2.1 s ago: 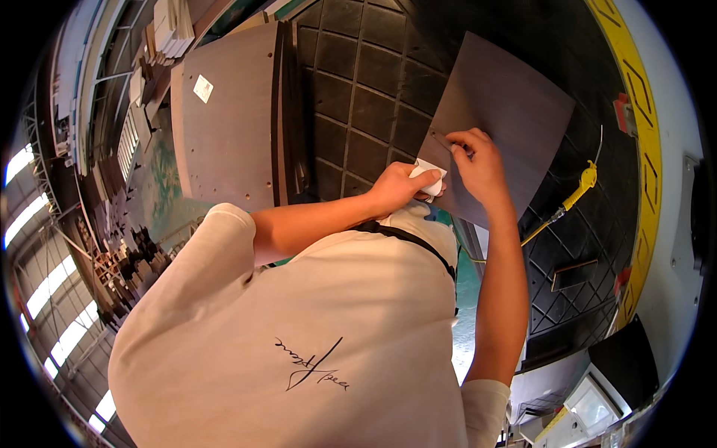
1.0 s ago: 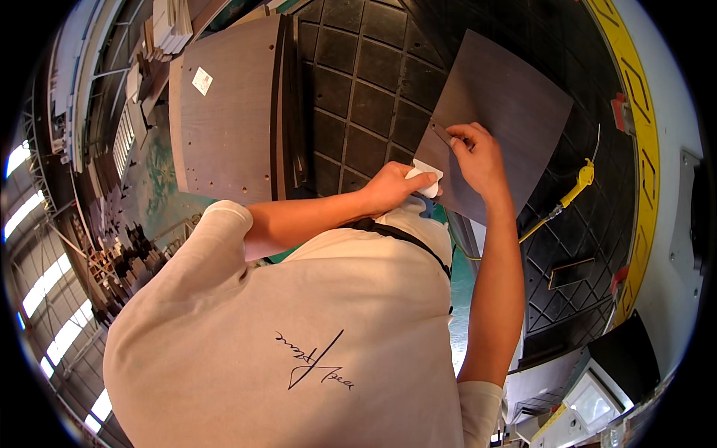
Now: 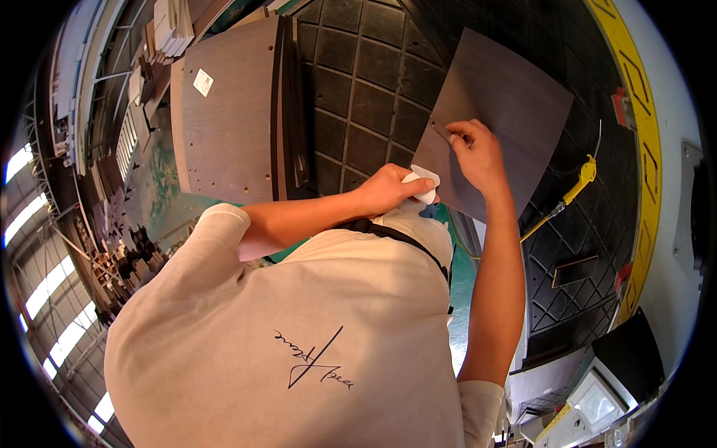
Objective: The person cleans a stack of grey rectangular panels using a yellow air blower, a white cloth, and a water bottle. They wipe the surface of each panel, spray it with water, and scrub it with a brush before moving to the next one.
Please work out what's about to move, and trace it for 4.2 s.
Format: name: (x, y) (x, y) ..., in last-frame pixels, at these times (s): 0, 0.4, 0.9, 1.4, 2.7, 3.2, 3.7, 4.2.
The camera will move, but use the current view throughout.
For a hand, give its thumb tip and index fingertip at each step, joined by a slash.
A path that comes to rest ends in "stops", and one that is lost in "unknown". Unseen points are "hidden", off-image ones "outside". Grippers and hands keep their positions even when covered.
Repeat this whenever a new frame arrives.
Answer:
small white cloth: (422, 184) (419, 187) (418, 191) (416, 194) (412, 197) (409, 174) stops
thin metal scraper blade: (441, 131) (441, 131) (442, 132) (442, 131) (428, 173) (416, 149) stops
left hand: (432, 183)/(431, 196) (430, 187)/(427, 200) (428, 195)/(423, 207) (425, 199)/(421, 212) (419, 204)/(410, 211) (413, 183)/(408, 193) (414, 180)/(413, 189) (409, 187)/(409, 187)
right hand: (456, 136)/(451, 130) (456, 135)/(451, 129) (455, 136)/(450, 129) (456, 136)/(450, 128) (435, 178)/(433, 169) (430, 160)/(422, 144) (430, 162)/(420, 148) (430, 157)/(426, 152)

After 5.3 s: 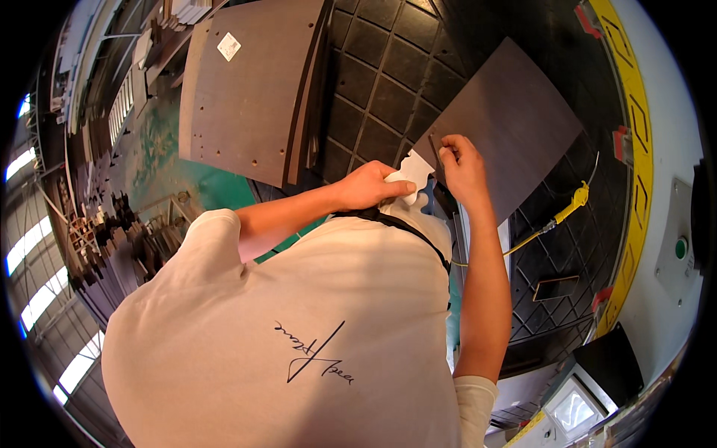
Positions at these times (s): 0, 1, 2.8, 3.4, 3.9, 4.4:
small white cloth: (411, 176) (391, 183) (465, 77) (464, 78) hidden hidden
thin metal scraper blade: (434, 149) (423, 146) (401, 143) (397, 152) (404, 162) (428, 183)
left hand: (412, 189)/(405, 198) (391, 194)/(385, 200) (480, 88)/(471, 67) stops
right hand: (446, 147)/(445, 141) (433, 150)/(432, 144) (415, 161)/(410, 145) (424, 163)/(410, 148) (429, 170)/(414, 159) (448, 186)/(436, 172)

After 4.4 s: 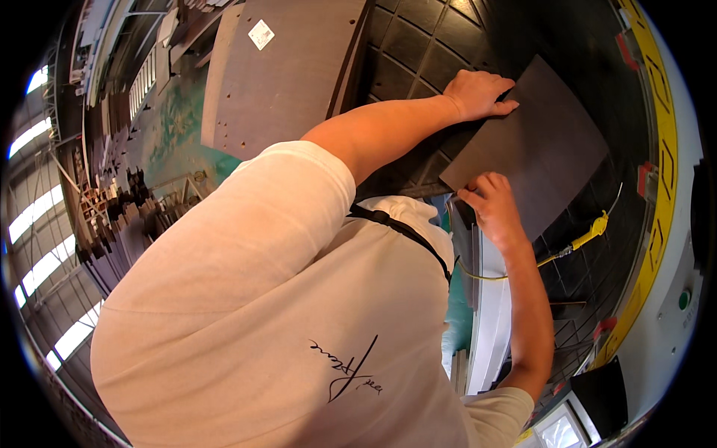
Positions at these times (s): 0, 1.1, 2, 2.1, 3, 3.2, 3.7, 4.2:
grey rectangular panel: (528, 148) (539, 169) (539, 169) (539, 169) (539, 169) (539, 169) (523, 146) (500, 136)
small white cloth: hidden (525, 137) hidden hidden (476, 313) (461, 309) hidden hidden
left hand: (514, 107)/(509, 83) (546, 132)/(564, 71) (540, 312)/(546, 318) (530, 325)/(535, 323) (529, 283)/(513, 303) (515, 294)/(502, 301) (542, 97)/(560, 70) (466, 85)/(440, 47)
right hand: (473, 201)/(463, 187) (580, 397)/(588, 400) (523, 305)/(553, 292) (524, 316)/(551, 303) (468, 313)/(495, 309) (459, 309)/(469, 305) (367, 312)/(373, 310) (461, 209)/(452, 205)

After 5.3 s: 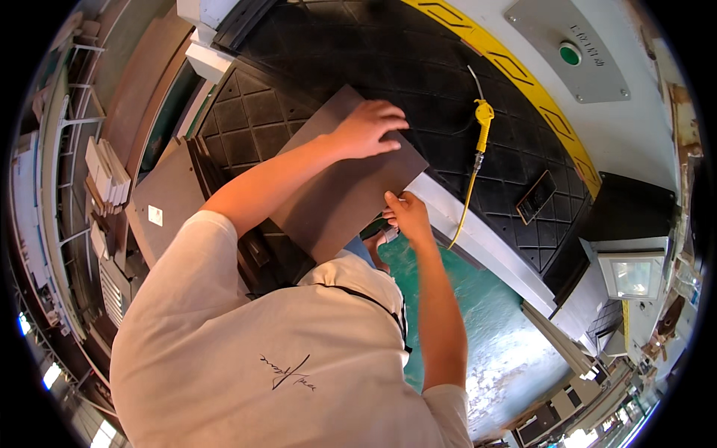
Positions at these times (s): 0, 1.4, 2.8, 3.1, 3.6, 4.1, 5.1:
grey rectangular panel: (342, 174) (343, 174) (315, 222) (324, 206) stops
large clear plastic bottle with blue cap: hidden hidden (442, 315) (465, 299) (500, 243) (476, 173) (430, 168)
left hand: (397, 141)/(404, 125) (346, 188)/(337, 152) (397, 360)/(423, 345) (378, 227)/(374, 195) (377, 219)/(390, 201) (334, 143)/(322, 124) (333, 140)/(322, 123)

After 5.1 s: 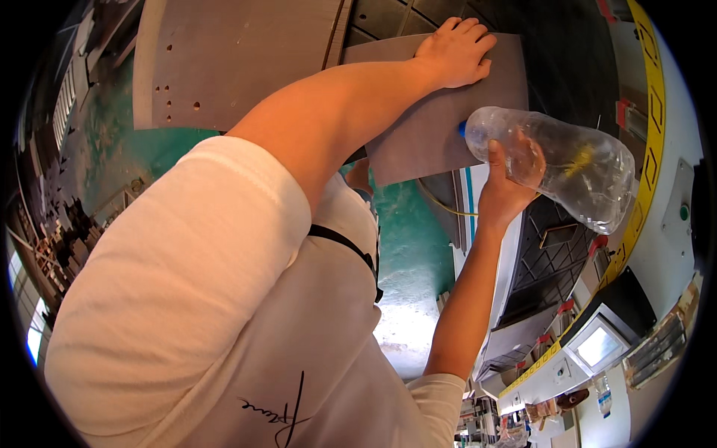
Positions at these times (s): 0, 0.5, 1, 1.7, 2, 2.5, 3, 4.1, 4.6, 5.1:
large clear plastic bottle with blue cap: (553, 162) (563, 157) (582, 183) (554, 205) (562, 203) (582, 185) (533, 210) (592, 161) (588, 178) (573, 193)
right hand: (495, 141)/(523, 138) (510, 140)/(538, 141) (536, 157)/(552, 161) (510, 176)/(541, 178) (515, 176)/(540, 178) (543, 156)/(564, 161) (495, 183)/(526, 182) (559, 140)/(576, 149) (557, 154)/(575, 161) (540, 164)/(557, 166)

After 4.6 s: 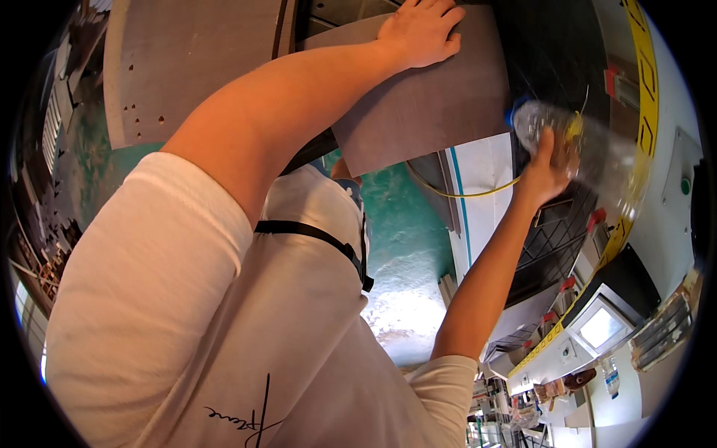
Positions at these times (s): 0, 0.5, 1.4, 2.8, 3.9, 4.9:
large clear plastic bottle with blue cap: (580, 152) (566, 168) (548, 170) (523, 152) (538, 185) (467, 295)
left hand: (459, 34)/(461, 10) (460, 35)/(463, 10) (460, 33)/(463, 8) (457, 32)/(460, 7) (461, 36)/(464, 11) (443, 329)/(502, 301)
right hand: (544, 129)/(564, 135) (525, 140)/(544, 142) (497, 144)/(521, 145) (462, 137)/(499, 134) (480, 159)/(517, 159) (448, 303)/(442, 272)

